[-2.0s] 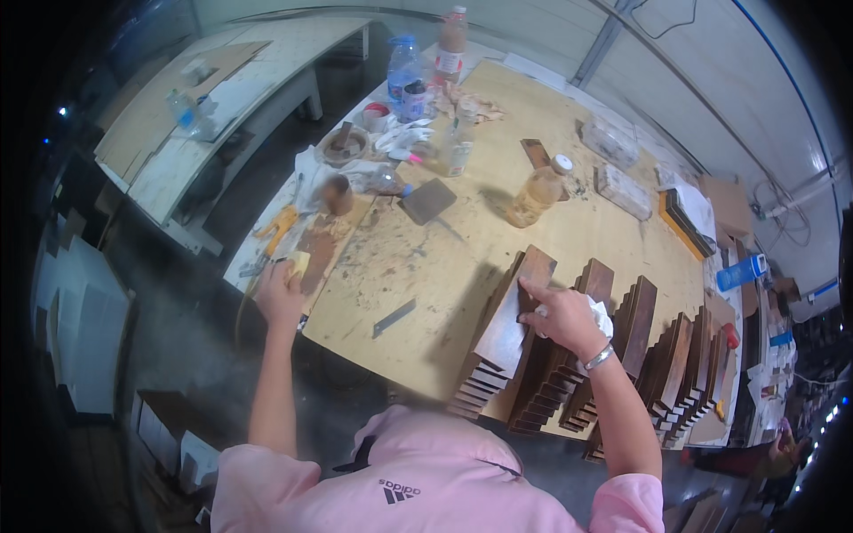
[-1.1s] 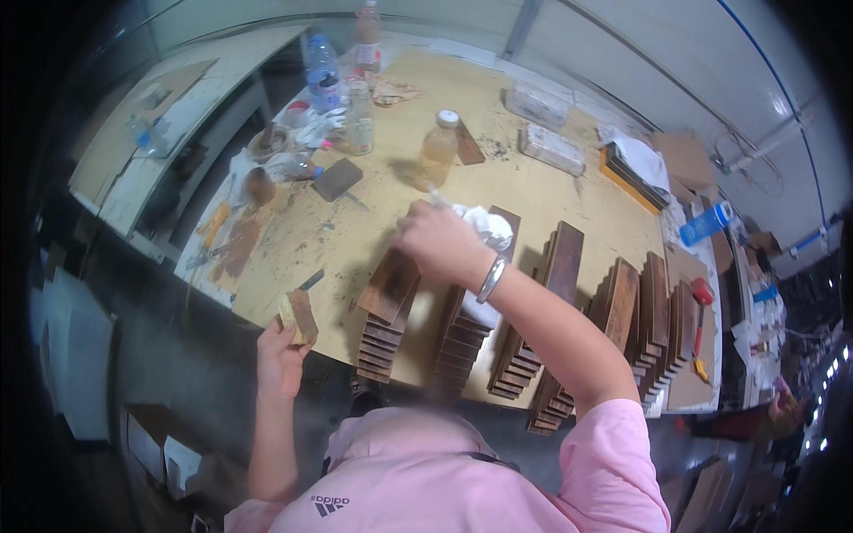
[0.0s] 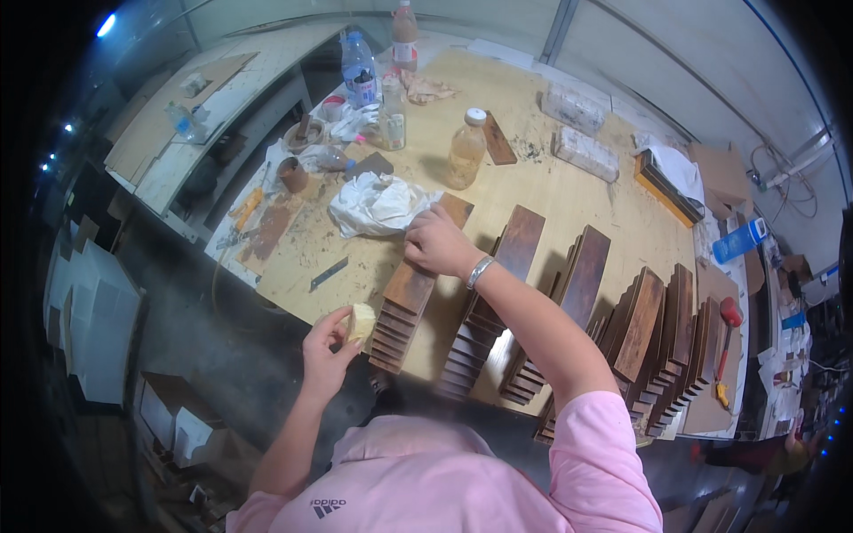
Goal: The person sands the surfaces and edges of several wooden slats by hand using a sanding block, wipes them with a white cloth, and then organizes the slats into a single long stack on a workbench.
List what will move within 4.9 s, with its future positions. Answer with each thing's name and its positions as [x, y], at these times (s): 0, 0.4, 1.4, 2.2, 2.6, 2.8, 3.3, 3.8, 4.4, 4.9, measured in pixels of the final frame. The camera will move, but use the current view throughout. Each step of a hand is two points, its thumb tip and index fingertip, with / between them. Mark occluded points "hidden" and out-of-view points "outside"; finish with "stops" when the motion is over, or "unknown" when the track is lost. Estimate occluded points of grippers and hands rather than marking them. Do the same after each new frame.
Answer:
yellow sanding block: [360, 322] [377, 315] [393, 337] [398, 339] [373, 323] [410, 353] [401, 358] [383, 347] [408, 359] [386, 360]
left hand: [360, 346]/[352, 309] [358, 333]/[377, 306] [390, 352]/[389, 324] [401, 352]/[396, 323] [385, 345]/[375, 318] [404, 365]/[397, 341] [404, 370]/[395, 346] [393, 362]/[379, 341] [414, 374]/[405, 353] [393, 372]/[377, 353]

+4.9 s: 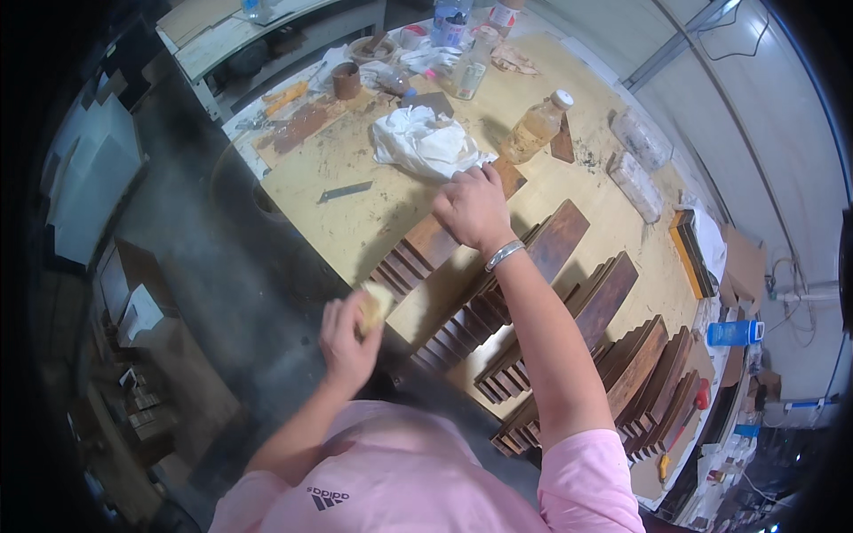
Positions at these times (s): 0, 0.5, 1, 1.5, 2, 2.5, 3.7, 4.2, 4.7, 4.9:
yellow sanding block: [372, 305] [384, 350] [360, 312] [369, 343] [453, 319] [485, 305] [459, 328] [446, 334] [468, 383] [432, 341]
left hand: [374, 322]/[366, 295] [386, 361]/[381, 334] [366, 329]/[353, 303] [369, 358]/[362, 332] [446, 336]/[450, 305] [483, 332]/[489, 300] [463, 351]/[464, 324] [445, 351]/[440, 321] [461, 391]/[461, 367] [434, 358]/[424, 329]
right hand: [439, 199]/[447, 211] [439, 197]/[446, 207] [444, 196]/[452, 208] [485, 180]/[484, 170] [504, 242]/[512, 252] [500, 231]/[505, 245] [499, 235]/[506, 247] [501, 230]/[509, 243] stops

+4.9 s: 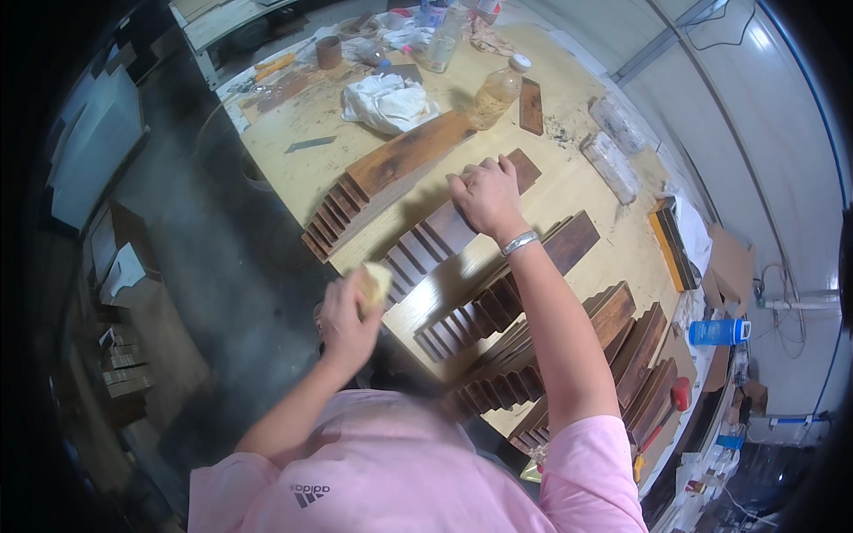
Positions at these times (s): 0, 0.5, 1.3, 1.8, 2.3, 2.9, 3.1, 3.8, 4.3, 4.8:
yellow sanding block: [373, 286] [389, 325] [360, 318] [382, 355] [415, 343] [415, 318] [416, 328] [378, 325] [435, 331] [476, 336]
left hand: [375, 306]/[364, 271] [390, 338]/[383, 309] [366, 336]/[349, 306] [378, 371]/[372, 344] [414, 354]/[414, 326] [400, 317]/[415, 307] [402, 326]/[418, 318] [368, 326]/[375, 324] [430, 343]/[422, 323] [467, 353]/[478, 325]
right hand: [451, 178]/[463, 194] [452, 177]/[462, 194] [453, 178]/[461, 193] [451, 182]/[458, 187] [529, 303]/[520, 306] [411, 353]/[433, 344] [407, 358]/[429, 352] [430, 398]/[427, 380] [486, 250]/[495, 253] [492, 252]/[501, 267]

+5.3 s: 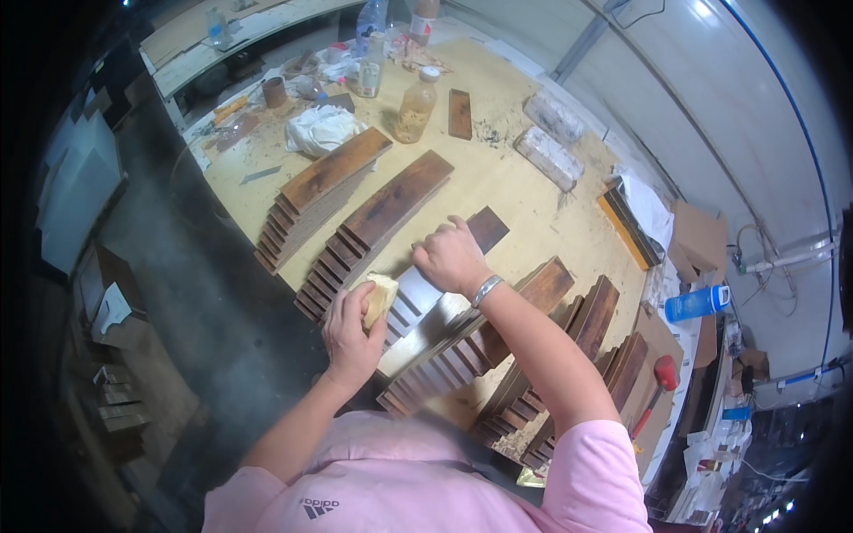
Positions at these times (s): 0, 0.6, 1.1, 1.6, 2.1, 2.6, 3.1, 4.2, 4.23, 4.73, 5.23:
yellow sanding block: [378, 300] [363, 306] [372, 328] [375, 341] [373, 364] [343, 349] [366, 398] [386, 392] [387, 394] [403, 406] [408, 409]
left hand: [379, 313]/[372, 288] [375, 327]/[362, 299] [378, 348]/[370, 323] [374, 356]/[368, 335] [371, 377]/[367, 358] [339, 365]/[334, 347] [356, 404]/[355, 384] [378, 399]/[386, 387] [378, 400]/[387, 389] [393, 412]/[402, 403] [399, 415]/[406, 399]
right hand: [419, 248]/[435, 264] [412, 250]/[428, 262] [411, 255]/[430, 269] [413, 255]/[431, 269] [414, 255]/[433, 268] [416, 251]/[434, 263] [418, 251]/[436, 259] [405, 422]/[411, 411] [405, 420]/[411, 411] [427, 420]/[436, 419] [438, 406]/[444, 412]

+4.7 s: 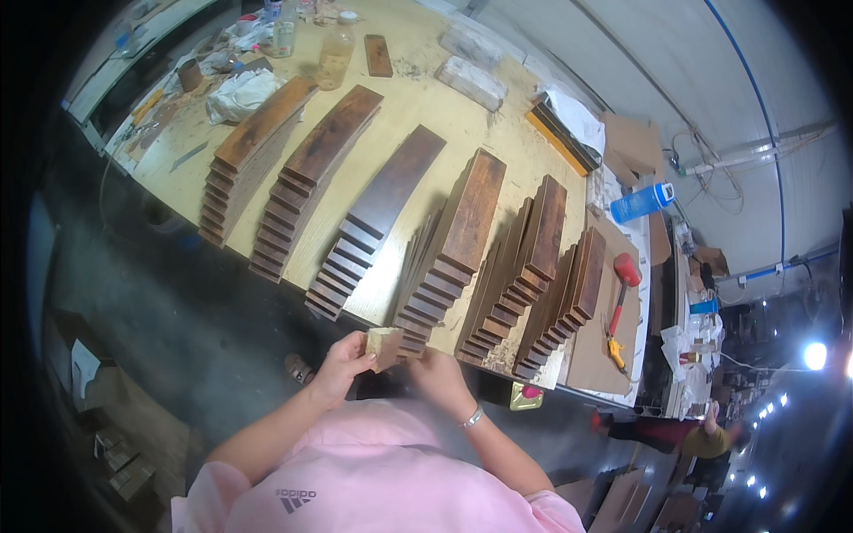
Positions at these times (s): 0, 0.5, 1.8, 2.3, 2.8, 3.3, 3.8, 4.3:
yellow sanding block: [384, 346] [390, 347] [467, 319] [442, 320] [399, 299] [431, 343] [435, 360] [401, 340]
left hand: [376, 355]/[382, 344] [383, 356]/[385, 338] [450, 328]/[460, 299] [428, 331]/[432, 297] [411, 326]/[405, 296] [422, 352]/[423, 331] [418, 360]/[415, 342] [406, 357]/[391, 328]
right hand: [411, 356]/[418, 354] [418, 337]/[425, 345] [433, 196]/[438, 201] [415, 213]/[427, 224] [419, 213]/[435, 226] [418, 211]/[434, 223] [417, 208]/[432, 219] [441, 206]/[443, 203]

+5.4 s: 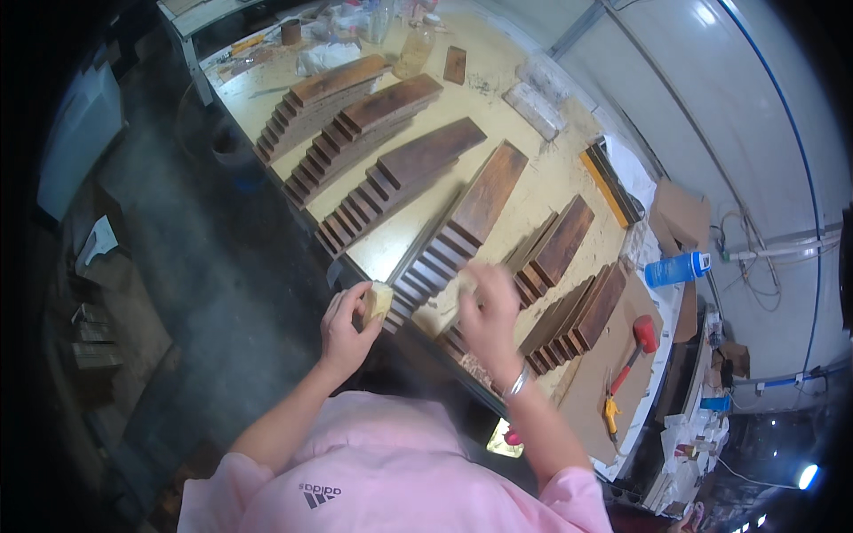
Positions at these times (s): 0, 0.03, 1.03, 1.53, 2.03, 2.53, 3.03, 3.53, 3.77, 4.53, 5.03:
yellow sanding block: [377, 302] [378, 304] [385, 305] [412, 349] [383, 311] [386, 339] [394, 343] [480, 331] [489, 312] [532, 312] [522, 280]
left hand: [375, 316]/[368, 284] [376, 317]/[370, 286] [391, 330]/[392, 303] [402, 356]/[409, 336] [386, 335]/[385, 313] [380, 353]/[381, 335] [391, 359]/[388, 337] [470, 346]/[478, 319] [482, 326]/[490, 299] [516, 318]/[532, 296] [515, 303]/[527, 278]
right hand: [465, 288]/[463, 270] [470, 268]/[468, 250] [444, 189]/[454, 206] [444, 189]/[455, 204] [447, 189]/[456, 204] [447, 188]/[458, 204] [454, 182]/[457, 187] [532, 238]/[532, 242] [528, 233]/[528, 241] stops

